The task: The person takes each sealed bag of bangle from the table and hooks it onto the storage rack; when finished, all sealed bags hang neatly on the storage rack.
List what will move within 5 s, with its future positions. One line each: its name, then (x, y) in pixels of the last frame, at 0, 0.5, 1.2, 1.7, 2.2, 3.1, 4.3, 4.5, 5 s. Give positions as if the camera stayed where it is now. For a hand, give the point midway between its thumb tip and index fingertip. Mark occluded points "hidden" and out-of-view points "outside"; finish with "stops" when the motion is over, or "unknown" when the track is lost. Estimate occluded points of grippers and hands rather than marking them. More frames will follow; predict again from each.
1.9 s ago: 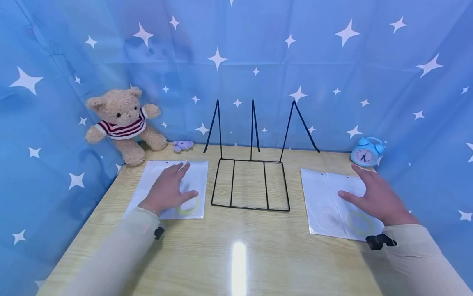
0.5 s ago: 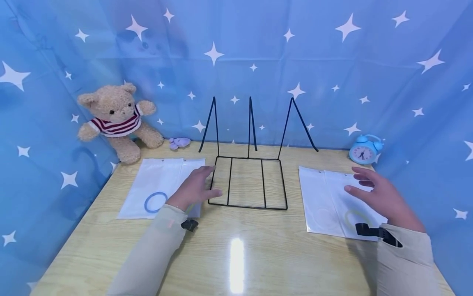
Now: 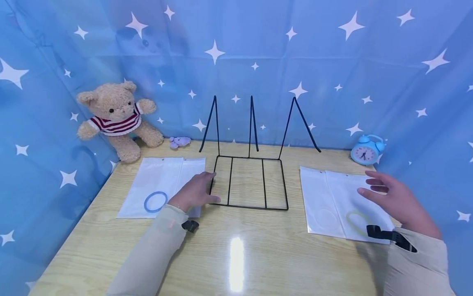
right hand: (369, 180) (381, 179) (389, 181) (388, 186) (381, 192) (382, 200) (387, 191) (385, 189) (384, 177)

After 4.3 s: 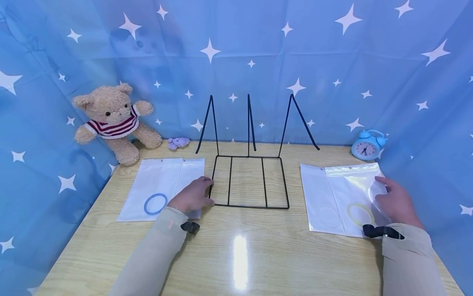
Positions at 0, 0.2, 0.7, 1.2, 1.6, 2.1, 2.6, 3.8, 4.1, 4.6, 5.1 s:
sealed bag with yellow bangle: (356, 199) (357, 198) (361, 196) (358, 194) (354, 191) (342, 182) (331, 182) (315, 178) stops
right hand: (389, 187) (386, 185) (386, 173) (381, 166) (377, 164) (370, 165) (363, 167) (346, 172) (339, 178) (335, 186) (332, 196)

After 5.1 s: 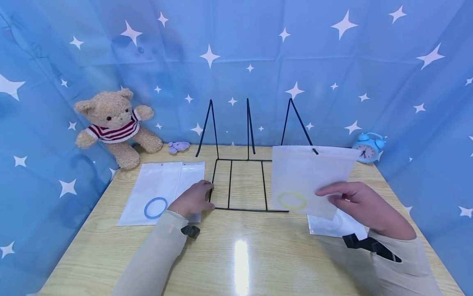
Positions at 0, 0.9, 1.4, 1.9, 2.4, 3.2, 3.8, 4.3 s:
sealed bag with yellow bangle: (312, 181) (310, 180) (307, 173) (307, 171) (307, 170) (307, 173) (305, 169) (306, 168)
right hand: (331, 198) (328, 194) (327, 187) (321, 191) (322, 198) (323, 198) stops

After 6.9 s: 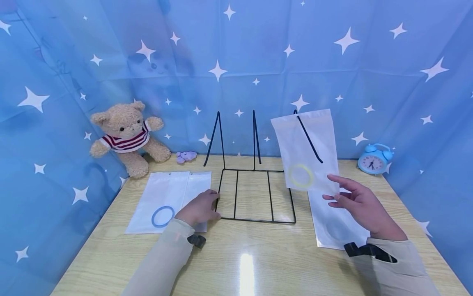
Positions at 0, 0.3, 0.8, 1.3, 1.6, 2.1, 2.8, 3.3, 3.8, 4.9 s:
sealed bag with yellow bangle: (307, 152) (306, 150) (305, 148) (295, 141) stops
right hand: (336, 185) (334, 186) (334, 184) (335, 185) (344, 184) (355, 191) (357, 206) (358, 210) (357, 209) (357, 203)

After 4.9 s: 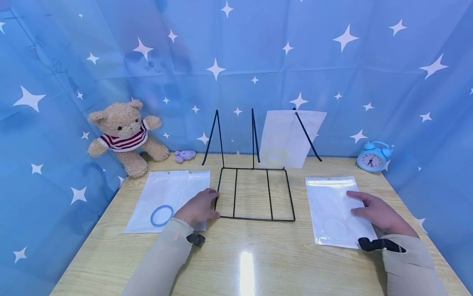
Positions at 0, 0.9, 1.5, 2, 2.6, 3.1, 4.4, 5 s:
sealed bag with white bangle: (338, 211) (342, 201) (346, 193) (349, 191) (346, 190) (339, 190) (322, 196) (311, 198)
right hand: (356, 201) (361, 188) (369, 181) (370, 182) (368, 180) (362, 180) (343, 186) (333, 189)

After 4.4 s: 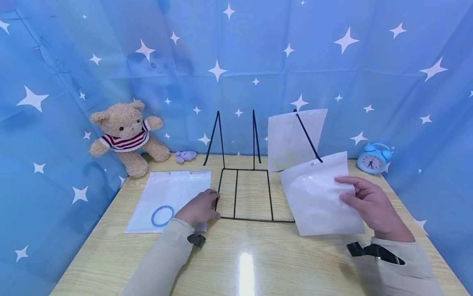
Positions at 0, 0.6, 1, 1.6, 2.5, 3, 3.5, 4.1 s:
sealed bag with white bangle: (323, 197) (312, 199) (308, 200) (306, 200) (297, 203) (291, 202) (287, 201) (283, 201)
right hand: (343, 187) (333, 190) (330, 190) (328, 192) (320, 199) (315, 200) stops

